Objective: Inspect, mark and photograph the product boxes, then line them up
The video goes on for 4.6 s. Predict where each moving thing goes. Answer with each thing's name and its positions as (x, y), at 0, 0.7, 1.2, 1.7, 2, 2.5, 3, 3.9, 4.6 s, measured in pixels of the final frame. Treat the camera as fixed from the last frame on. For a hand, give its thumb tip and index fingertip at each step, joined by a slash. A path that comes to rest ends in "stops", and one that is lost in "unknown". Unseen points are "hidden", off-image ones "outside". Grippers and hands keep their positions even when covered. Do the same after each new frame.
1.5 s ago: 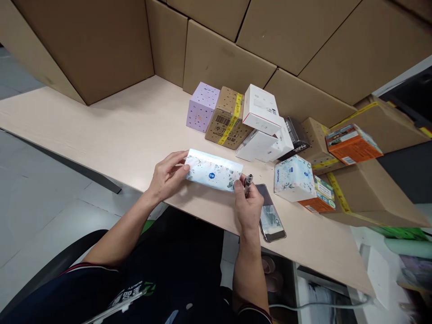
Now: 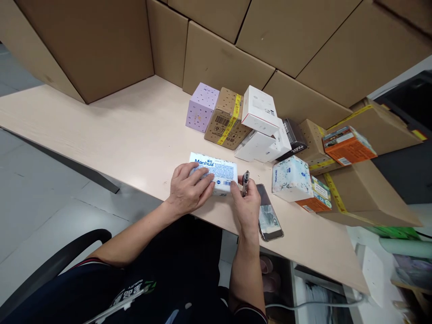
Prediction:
black and grey pen: (245, 183) (256, 169) (246, 168) (241, 167) (241, 167) (256, 176) (232, 193) (225, 203) (225, 203)
smartphone in clear case: (268, 214) (268, 214) (268, 214) (268, 214) (268, 214) (268, 214) (268, 214) (259, 207) (256, 210)
left hand: (210, 184)/(215, 178) (221, 187)/(226, 176) (224, 187)/(222, 176) (225, 188)/(222, 174) (224, 189)/(222, 174) (221, 187)/(222, 175) stops
right hand: (233, 181)/(236, 180) (243, 159)/(243, 155) (233, 162)/(230, 165) (230, 161)/(227, 165) (230, 162)/(227, 165) (245, 165)/(242, 163) (238, 192)/(231, 180) (252, 204)/(266, 194) (278, 204)/(245, 182)

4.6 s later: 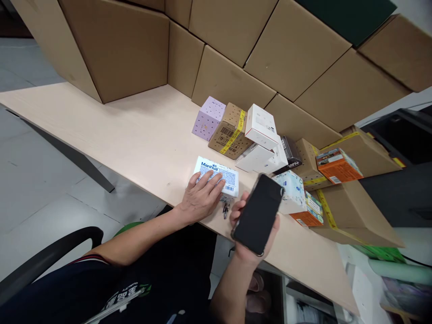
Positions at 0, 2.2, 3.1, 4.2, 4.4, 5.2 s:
white and blue Manhua tissue pack: (216, 177) hidden (217, 179) (161, 101) stops
smartphone in clear case: (258, 214) (230, 201) (259, 215) (271, 221) stops
purple dotted box: (209, 119) (209, 119) (209, 119) (214, 117) (212, 116) (191, 136)
right hand: (276, 213)/(246, 189) (249, 194)/(225, 181) (252, 215)/(262, 207) (246, 211)/(244, 206) stops

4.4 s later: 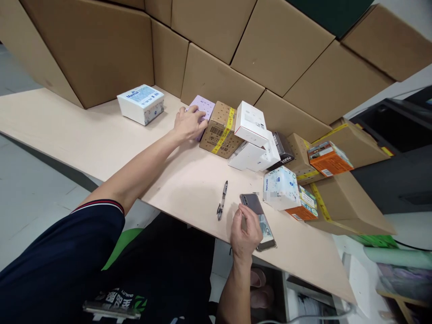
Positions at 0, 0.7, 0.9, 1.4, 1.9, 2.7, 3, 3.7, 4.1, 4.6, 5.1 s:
black and grey pen: (222, 201) (222, 201) (222, 201) (222, 201) (222, 201) (222, 201) (222, 201) (226, 190) (229, 192) (266, 214) (292, 198)
purple dotted box: (200, 117) (178, 140) (182, 158) (197, 171) (205, 182) (208, 178) (204, 178) (196, 163) (213, 165) (222, 172) (223, 180)
left hand: (206, 120)/(206, 115) (171, 152)/(162, 121) (168, 172)/(164, 135) (169, 159)/(182, 151) (173, 168)/(182, 164) (187, 182)/(186, 152) (185, 186)/(185, 162) (187, 191)/(186, 135) (210, 185)/(217, 151) (218, 183)/(223, 166) (218, 196)/(217, 172)
right hand: (240, 212)/(238, 207) (240, 212)/(238, 208) (239, 210)/(236, 206) (221, 187)/(222, 174) (234, 207)/(225, 196) (240, 204)/(229, 187) (228, 201)/(227, 188) (217, 194)/(220, 187) (226, 198)/(225, 184) (255, 203)/(263, 197) (280, 175)/(262, 175)

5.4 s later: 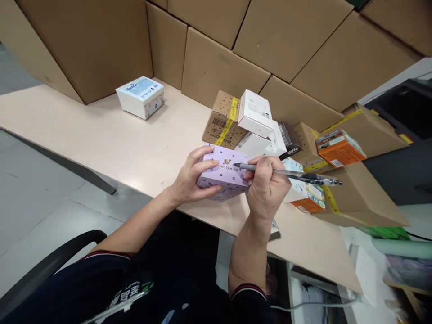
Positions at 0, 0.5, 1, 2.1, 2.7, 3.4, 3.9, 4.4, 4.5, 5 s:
black and grey pen: (287, 174) (283, 172) (299, 190) (226, 200) stops
smartphone in clear case: (275, 230) (275, 230) (275, 230) (258, 209) (272, 210) (230, 201) (228, 196) (226, 195) (226, 194) (282, 209)
purple dotted box: (223, 173) (223, 173) (224, 171) (219, 164) (219, 167) (206, 161) (203, 160) (201, 160) (202, 160) (214, 166)
left hand: (221, 189)/(219, 162) (221, 189)/(219, 165) (221, 187)/(218, 163) (217, 180)/(214, 155) (218, 180)/(213, 155) (216, 181)/(212, 155) (213, 186)/(213, 156) (209, 192)/(212, 157) (213, 187)/(212, 156) (217, 182)/(207, 148)
right hand: (265, 157)/(250, 166) (259, 157)/(246, 165) (288, 165)/(274, 164) (251, 212)/(266, 202) (271, 214)/(277, 198) (255, 190)/(217, 183) (250, 187)/(217, 179) (249, 184)/(216, 178) (248, 184)/(213, 176) (300, 212)/(280, 184)

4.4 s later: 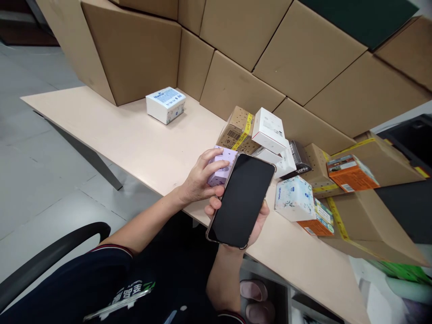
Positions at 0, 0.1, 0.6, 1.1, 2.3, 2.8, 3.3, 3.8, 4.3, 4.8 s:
smartphone in clear case: (241, 201) (241, 201) (291, 224) (272, 230) (276, 228) stops
purple dotted box: (223, 166) (223, 166) (231, 173) (226, 173) (190, 113) stops
white power bank box: (269, 130) (269, 130) (269, 130) (269, 130) (273, 131) (265, 151) (238, 170) (228, 172) (221, 174) (213, 159)
left hand: (223, 197)/(229, 164) (226, 192)/(229, 164) (229, 189)/(225, 156) (209, 194)/(210, 149) (251, 141)/(260, 123) (229, 150)/(239, 142) (208, 143)/(211, 133) (205, 145)/(204, 151) (202, 149)/(203, 145) (199, 143)/(193, 134)
right hand: (261, 195)/(231, 185) (261, 194)/(228, 183) (310, 229)/(290, 199) (266, 225)/(278, 219) (249, 215)/(247, 209) (256, 213)/(253, 209) (257, 192)/(259, 180) (238, 198)/(247, 187) (229, 199)/(239, 187) (212, 207)/(215, 193)

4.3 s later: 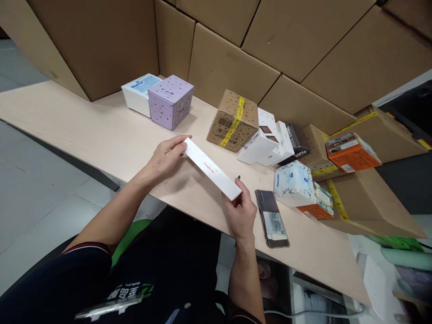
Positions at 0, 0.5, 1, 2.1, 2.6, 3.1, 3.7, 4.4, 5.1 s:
black and grey pen: (239, 178) (239, 178) (235, 190) (264, 203) (258, 204) (225, 206) (223, 204) (232, 197) (226, 198)
white power bank box: (212, 168) (201, 153) (209, 145) (203, 147) (206, 153) stops
left hand: (190, 142)/(192, 138) (185, 136)/(178, 127) (196, 165)/(185, 136) (196, 162)/(188, 140) (202, 167)/(205, 148) (205, 173)/(209, 155) (206, 174)/(210, 155) (202, 167)/(207, 149) (202, 165)/(206, 148)
right hand: (225, 193)/(234, 180) (207, 204)/(209, 188) (226, 191)/(233, 181) (256, 203)/(263, 192) (257, 196)/(249, 189) (213, 188)/(215, 183) (211, 183)/(212, 180) (237, 191)/(231, 178) (259, 213)/(284, 206)

